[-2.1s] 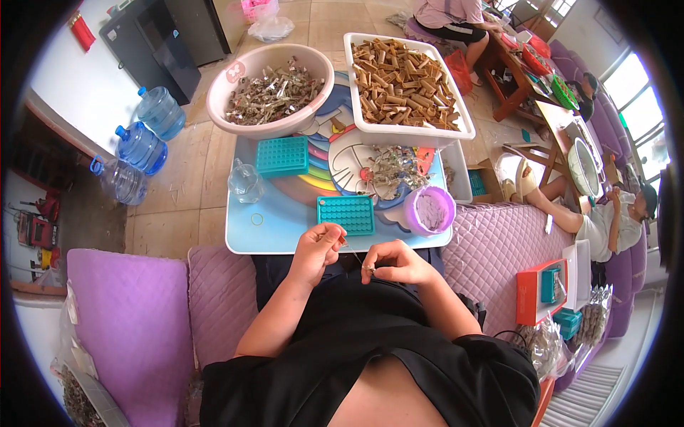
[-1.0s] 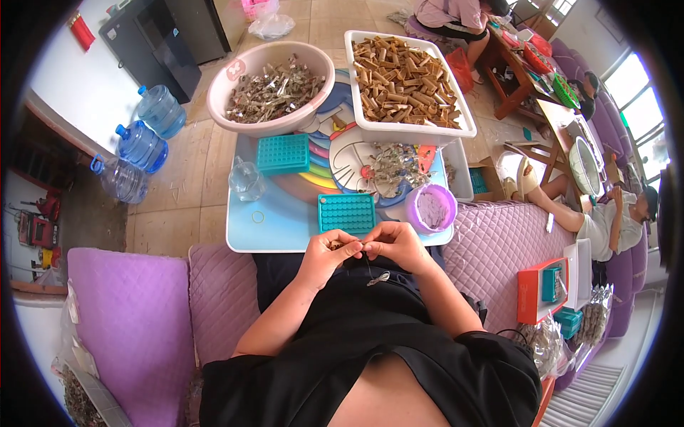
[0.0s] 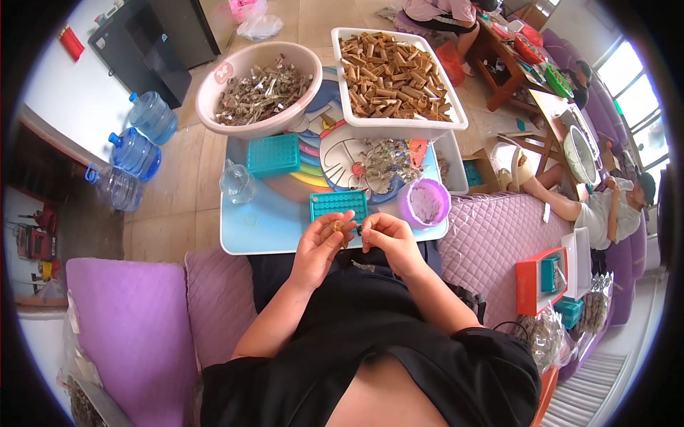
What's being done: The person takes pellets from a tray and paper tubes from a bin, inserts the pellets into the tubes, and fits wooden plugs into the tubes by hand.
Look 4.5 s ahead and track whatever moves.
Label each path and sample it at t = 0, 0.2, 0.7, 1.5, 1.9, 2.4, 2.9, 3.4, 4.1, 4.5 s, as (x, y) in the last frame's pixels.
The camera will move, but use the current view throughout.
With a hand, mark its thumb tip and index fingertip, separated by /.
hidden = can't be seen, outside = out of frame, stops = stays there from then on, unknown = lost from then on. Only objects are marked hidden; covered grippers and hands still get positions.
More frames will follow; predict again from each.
brown cork-shaped tube body with wire bundle: (346, 228) (347, 231) (352, 236) (342, 232) (341, 236) (346, 247) (309, 244) (312, 237) (307, 240) (303, 239)
small silver pellet: (314, 199) (314, 199) (314, 199) (314, 199) (314, 199) (314, 199) (314, 198) (308, 225) hidden hidden
left hand: (338, 232)/(341, 216) (342, 238)/(343, 217) (352, 248)/(352, 224) (330, 226)/(337, 220) (340, 238)/(339, 227) (341, 240)/(346, 231) (300, 237)/(304, 230) (303, 231)/(307, 220) (299, 232)/(307, 225) (295, 232)/(301, 222)
right hand: (366, 231)/(365, 232) (360, 237)/(360, 235) (359, 241)/(365, 239) (357, 240)/(361, 216) (350, 249)/(349, 230) (351, 236)/(349, 225) (320, 202)/(317, 192) (318, 225)/(317, 218) (351, 232)/(336, 192) (354, 222)/(338, 184)

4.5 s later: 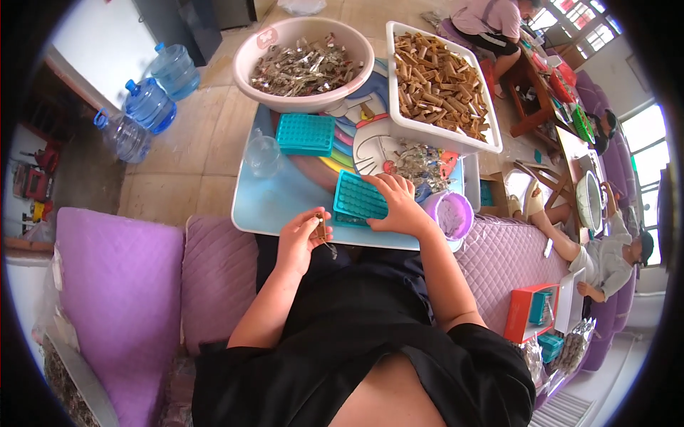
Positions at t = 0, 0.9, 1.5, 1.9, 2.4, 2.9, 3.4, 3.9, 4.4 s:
brown cork-shaped tube body with wire bundle: (321, 228) (284, 212) (290, 221) (295, 224) (298, 218) (294, 224) (319, 231) (346, 251) (341, 248)
empty teal pellet tray: (361, 197) (345, 205) (335, 140) (294, 135) (291, 135) (304, 135) stops
left hand: (314, 219)/(321, 210) (277, 208)/(287, 200) (284, 217)/(291, 206) (290, 224)/(298, 214) (293, 214)/(305, 206) (291, 217)/(300, 209) (312, 222)/(325, 214) (338, 240)/(352, 232) (333, 237)/(345, 228)
right hand: (375, 220)/(367, 178) (350, 205)/(351, 166) (339, 170)/(345, 128) (302, 156)/(300, 130) (285, 151)/(284, 124) (302, 166)/(305, 140) (377, 247)/(378, 238) (370, 260)/(368, 254) (366, 263)/(364, 257)

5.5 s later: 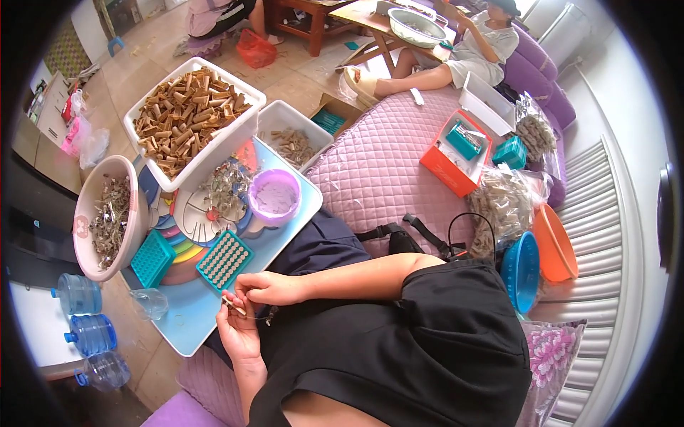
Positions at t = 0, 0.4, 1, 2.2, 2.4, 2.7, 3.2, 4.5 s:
brown cork-shaped tube body with wire bundle: (235, 307) (233, 306) (239, 306) (233, 302) (233, 298) (230, 289) (231, 287) (236, 284)
left hand: (221, 306)/(224, 292) (221, 305)/(222, 290) (224, 305)/(225, 292) (223, 308)/(220, 296) (222, 303)/(219, 290) (219, 291)/(219, 279) (222, 286)/(221, 274) (235, 287)/(228, 273)
right hand: (249, 298)/(244, 301) (246, 295)/(242, 298) (246, 291)/(245, 295) (252, 255)/(244, 253) (229, 230)/(224, 228) (233, 233)/(229, 231) (224, 256)/(219, 251) (229, 269)/(225, 265)

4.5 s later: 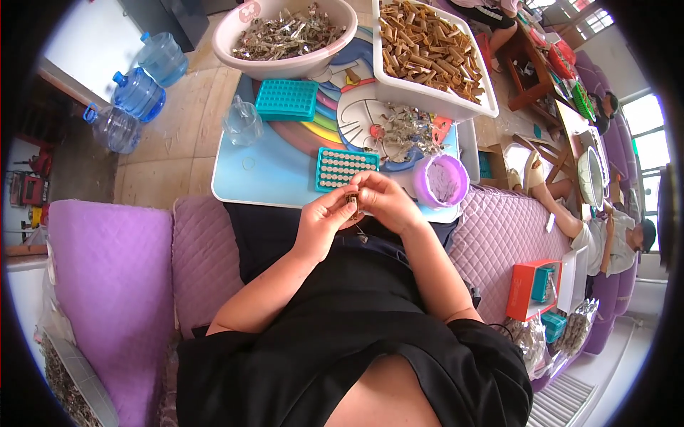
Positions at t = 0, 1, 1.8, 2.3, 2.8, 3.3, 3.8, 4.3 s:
brown cork-shaped tube body with wire bundle: (352, 203) (341, 198) (334, 195) (340, 195) (341, 197) (345, 203) (351, 205) (344, 207)
brown cork-shaped cover piece: hidden hidden (403, 76) (346, 195) (342, 195) (345, 201) (351, 204) (343, 205)
left hand: (352, 205)/(356, 187) (334, 199)/(338, 185) (322, 193)/(325, 179) (331, 199)/(328, 180) (344, 208)/(339, 187) (351, 210)/(353, 189) (356, 213)/(351, 192) (346, 214)/(345, 188)
right hand: (361, 187)/(359, 179) (406, 120)/(407, 115) (404, 84)/(401, 79) (355, 207)/(357, 191) (352, 211)/(354, 192) (347, 217)/(348, 197) (344, 216)/(344, 189) (360, 224)/(358, 204)

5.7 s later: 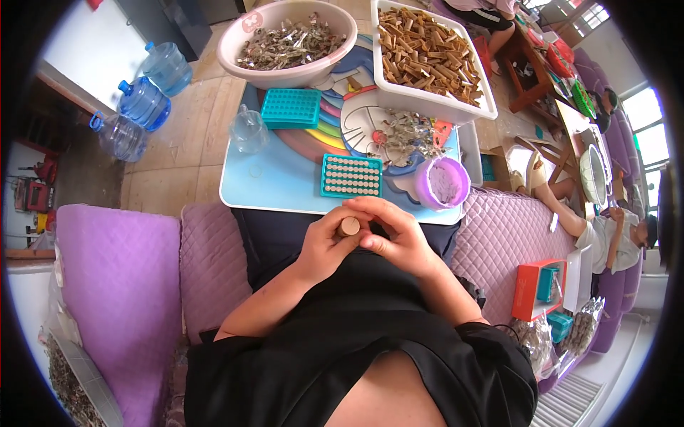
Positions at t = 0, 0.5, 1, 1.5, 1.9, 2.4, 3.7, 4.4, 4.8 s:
brown cork-shaped tube body with wire bundle: (348, 227) (360, 225) (345, 215) (340, 210) (339, 209) (357, 211) (356, 209) stops
brown cork-shaped cover piece: (349, 226) (360, 224) (346, 213) (340, 207) (339, 207) (357, 210) (356, 207) stops
left hand: (365, 236)/(363, 222) (371, 233)/(370, 217) (350, 222)/(360, 215) (340, 211)/(350, 206) (340, 207)/(353, 203) (354, 213)/(368, 202) (359, 216)/(360, 201) (357, 210)/(365, 199) (354, 211)/(364, 203)
right hand: (363, 243)/(355, 203) (360, 230)/(352, 205) (439, 182)/(439, 174) (435, 178)/(436, 174) (441, 177)/(441, 175) (374, 213)/(377, 204) (367, 211)/(369, 205) stops

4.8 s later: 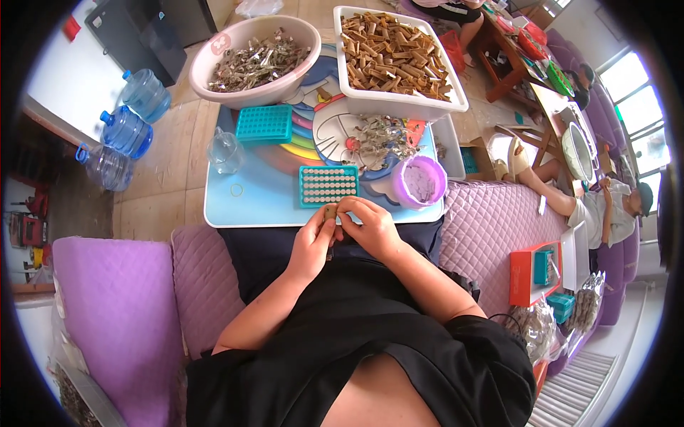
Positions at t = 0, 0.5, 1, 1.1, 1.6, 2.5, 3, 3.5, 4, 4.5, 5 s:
brown cork-shaped tube body with wire bundle: (330, 213) (426, 218) (476, 157) (475, 151) hidden hidden hidden hidden hidden hidden hidden
brown cork-shaped cover piece: (330, 212) (426, 218) (476, 157) (475, 151) hidden hidden hidden hidden hidden hidden hidden
left hand: (333, 219)/(342, 210) (402, 217)/(418, 225) (409, 290)/(407, 289) (409, 291)/(407, 290) (420, 290)/(417, 287) (407, 293)/(415, 305) (428, 284)/(426, 281) (432, 285)/(431, 285) (420, 274)/(425, 279) (299, 255)/(302, 229) (224, 209)/(225, 208)
right hand: (345, 215)/(345, 209) (445, 216)/(432, 204) (485, 159)/(480, 163) (482, 153)/(476, 157) (465, 158)/(459, 158) (415, 310)/(413, 311) (410, 282)/(406, 272) (401, 265)/(397, 255) (418, 298)/(416, 288) (329, 258)/(324, 238) (425, 242)/(405, 256)

